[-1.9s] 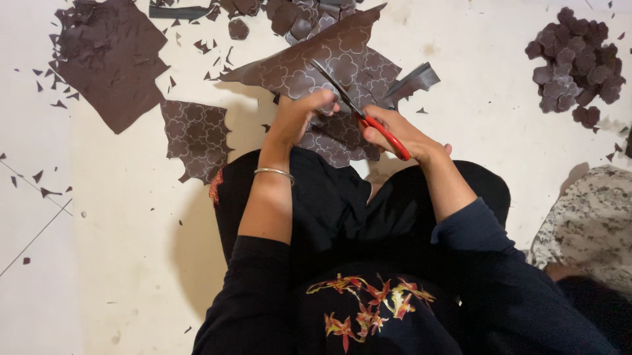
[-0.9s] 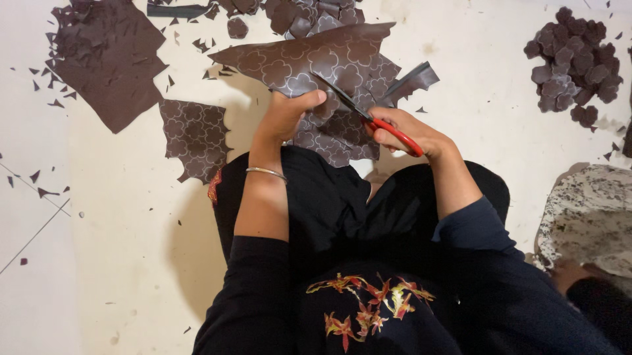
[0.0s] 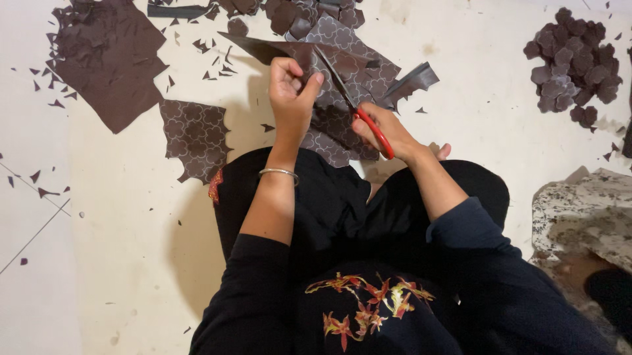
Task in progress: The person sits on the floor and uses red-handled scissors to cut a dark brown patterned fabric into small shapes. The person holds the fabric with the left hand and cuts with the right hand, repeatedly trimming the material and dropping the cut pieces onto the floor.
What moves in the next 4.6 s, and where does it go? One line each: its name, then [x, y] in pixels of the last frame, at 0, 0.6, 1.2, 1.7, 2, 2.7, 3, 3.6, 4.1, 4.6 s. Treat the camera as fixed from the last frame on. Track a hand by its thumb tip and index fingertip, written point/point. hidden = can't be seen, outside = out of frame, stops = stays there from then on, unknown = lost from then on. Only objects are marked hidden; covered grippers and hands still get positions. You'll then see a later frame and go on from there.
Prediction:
red-handled scissors: [354, 109] [349, 111] [349, 112] [341, 106] [337, 105] [334, 105] [335, 105] [338, 105] stops
large brown patterned fabric sheet: [304, 59] [293, 48] [308, 47] [304, 43] [299, 41] [297, 40] [299, 39] [302, 37] [307, 38] [311, 40]
left hand: [320, 76]/[300, 73] [320, 78]/[300, 39] [322, 81]/[300, 36] [315, 76]/[292, 30] [313, 76]/[288, 30] [314, 79]/[283, 30] [314, 79]/[283, 29] [320, 79]/[286, 28] [324, 81]/[292, 28] [326, 84]/[295, 30]
right hand: [353, 123]/[360, 128] [352, 118]/[355, 130] [351, 121]/[357, 133] [346, 115]/[348, 128] [339, 115]/[343, 127] [344, 108]/[343, 128] [350, 106]/[342, 130] [354, 106]/[344, 131] [356, 102]/[342, 130] [363, 104]/[343, 132]

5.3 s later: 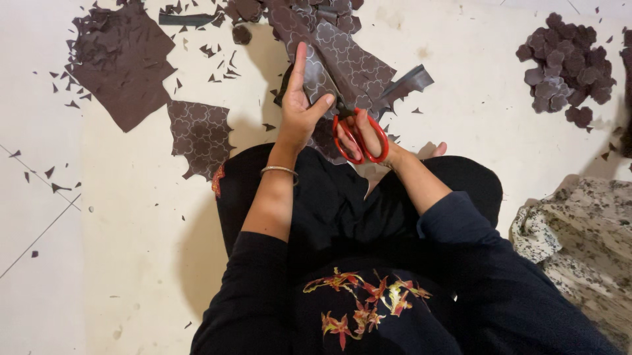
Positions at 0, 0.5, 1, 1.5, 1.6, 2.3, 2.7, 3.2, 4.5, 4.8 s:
red-handled scissors: [343, 109] [343, 109] [346, 114] [341, 116] [342, 118] [338, 105] [336, 98] [338, 105] [343, 122] [344, 123]
large brown patterned fabric sheet: [316, 55] [319, 55] [315, 50] [309, 54] [309, 54] [292, 62] [301, 61] [294, 50] [299, 53] [300, 52]
left hand: [332, 98]/[303, 45] [333, 98]/[304, 46] [297, 81]/[292, 58] [298, 83]/[288, 47] [297, 81]/[288, 45] [301, 67]/[291, 39] [299, 61]/[289, 26] [305, 70]/[283, 32] [315, 86]/[292, 42] [316, 89]/[296, 44]
right hand: [369, 110]/[344, 139] [364, 110]/[345, 140] [333, 134]/[355, 121] [340, 132]/[347, 138] [340, 133]/[348, 138] [339, 120]/[345, 115] [336, 111]/[342, 112] [342, 118]/[345, 126] [347, 126]/[353, 144] [354, 127]/[349, 146]

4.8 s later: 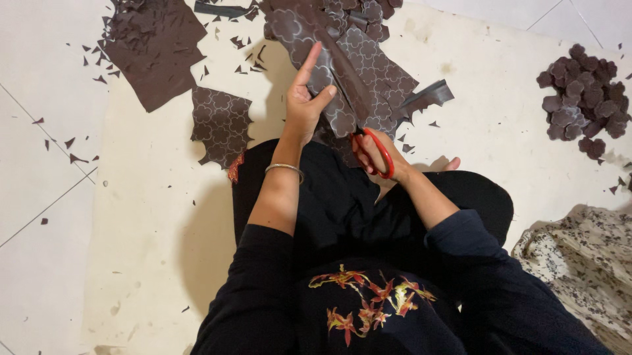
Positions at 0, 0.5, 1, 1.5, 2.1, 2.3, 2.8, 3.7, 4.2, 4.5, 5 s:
red-handled scissors: [358, 128] [361, 128] [362, 127] [362, 127] [362, 122] [368, 121] [387, 120] [387, 128] [381, 127] [374, 124] [372, 122]
large brown patterned fabric sheet: [324, 55] [328, 55] [332, 49] [342, 47] [328, 54] [323, 57] [332, 61] [336, 71] [347, 73] [353, 75] [353, 75]
left hand: [336, 92]/[322, 47] [340, 94]/[321, 46] [340, 99]/[318, 43] [341, 105]/[320, 42] [329, 85]/[321, 56] [320, 79]/[318, 62] [324, 75]/[327, 70] [332, 86]/[319, 49] [344, 98]/[336, 47] [347, 103]/[338, 48] [339, 90]/[335, 50]
right hand: [369, 133]/[360, 152] [375, 134]/[359, 153] [375, 132]/[366, 153] [379, 127]/[362, 155] [376, 120]/[364, 151] [378, 127]/[369, 150] [398, 124]/[385, 145] [399, 128]/[386, 156] [399, 129]/[382, 156] [389, 131]/[374, 149] [386, 130]/[371, 147]

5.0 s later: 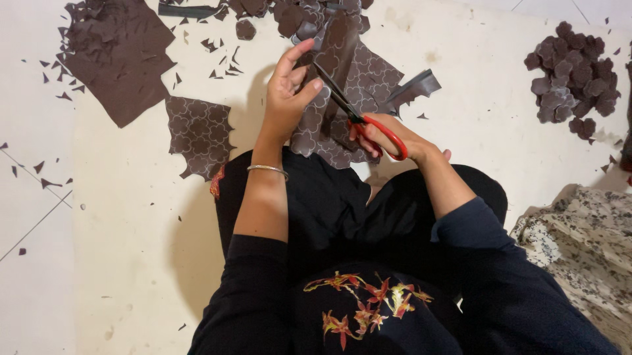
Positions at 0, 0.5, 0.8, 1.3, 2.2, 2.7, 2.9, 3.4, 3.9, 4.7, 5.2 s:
red-handled scissors: [355, 116] [358, 118] [361, 118] [364, 116] [369, 116] [374, 120] [374, 122] [373, 123] [375, 124] [370, 128] [372, 113]
large brown patterned fabric sheet: [332, 69] [332, 70] [330, 70] [328, 70] [329, 74] [332, 82] [332, 81] [339, 83] [344, 82] [349, 84] [348, 75]
left hand: [319, 85]/[311, 43] [322, 91]/[310, 38] [322, 92]/[309, 37] [324, 94]/[312, 35] [324, 100]/[311, 34] [323, 110]/[319, 43] [322, 110]/[318, 40] [326, 115]/[313, 34] [321, 122]/[319, 46] [324, 126]/[313, 50] [323, 119]/[306, 47]
right hand: [370, 124]/[357, 141] [372, 130]/[361, 139] [376, 133]/[368, 139] [379, 130]/[368, 136] [375, 127]/[382, 135] [377, 135]/[392, 139] [384, 130]/[380, 144] [385, 133]/[381, 143] [384, 137]/[392, 146] [390, 135]/[388, 151] [403, 116]/[383, 144]

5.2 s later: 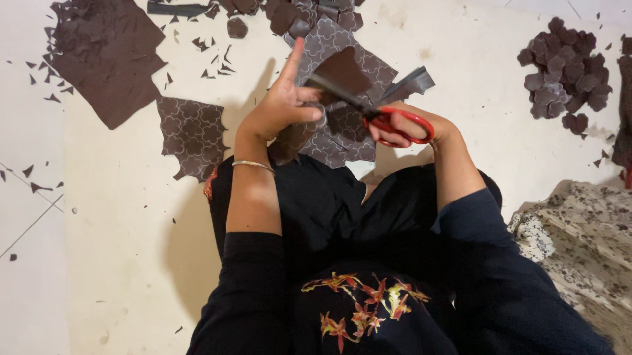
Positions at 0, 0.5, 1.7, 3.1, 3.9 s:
red-handled scissors: [366, 110] [376, 77] [363, 84] [405, 71] [402, 74]
large brown patterned fabric sheet: [342, 73] [348, 53] stops
narrow brown flower-patterned fabric strip: [290, 140] [326, 94] [293, 86] [346, 91] [338, 85]
left hand: [317, 118]/[299, 44] [301, 77]/[286, 53] [315, 83]/[302, 68] [325, 108]/[340, 77] [333, 88]/[325, 76]
right hand: [398, 114]/[378, 141] [350, 113]/[360, 109] [352, 98]/[346, 103] [374, 84]/[374, 80] [368, 90]/[376, 81]

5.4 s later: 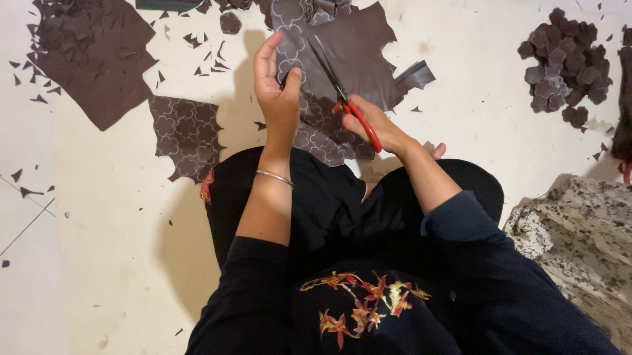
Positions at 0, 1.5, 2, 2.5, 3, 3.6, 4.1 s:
red-handled scissors: [345, 100] [349, 101] [355, 101] [362, 104] [364, 102] [358, 105] [357, 107]
narrow brown flower-patterned fabric strip: [290, 41] [327, 45] [334, 49] [344, 51] [355, 51] stops
left hand: [297, 69]/[278, 33] [326, 83]/[291, 24] [329, 84]/[295, 24] [328, 90]/[295, 21] [325, 88]/[292, 26] [327, 87]/[289, 21] [325, 87]/[286, 22]
right hand: [344, 118]/[337, 114] [367, 118]/[349, 122] [379, 114]/[355, 121] [388, 116]/[371, 128] [391, 115]/[379, 128] [387, 116]/[363, 133] [385, 112]/[370, 135]

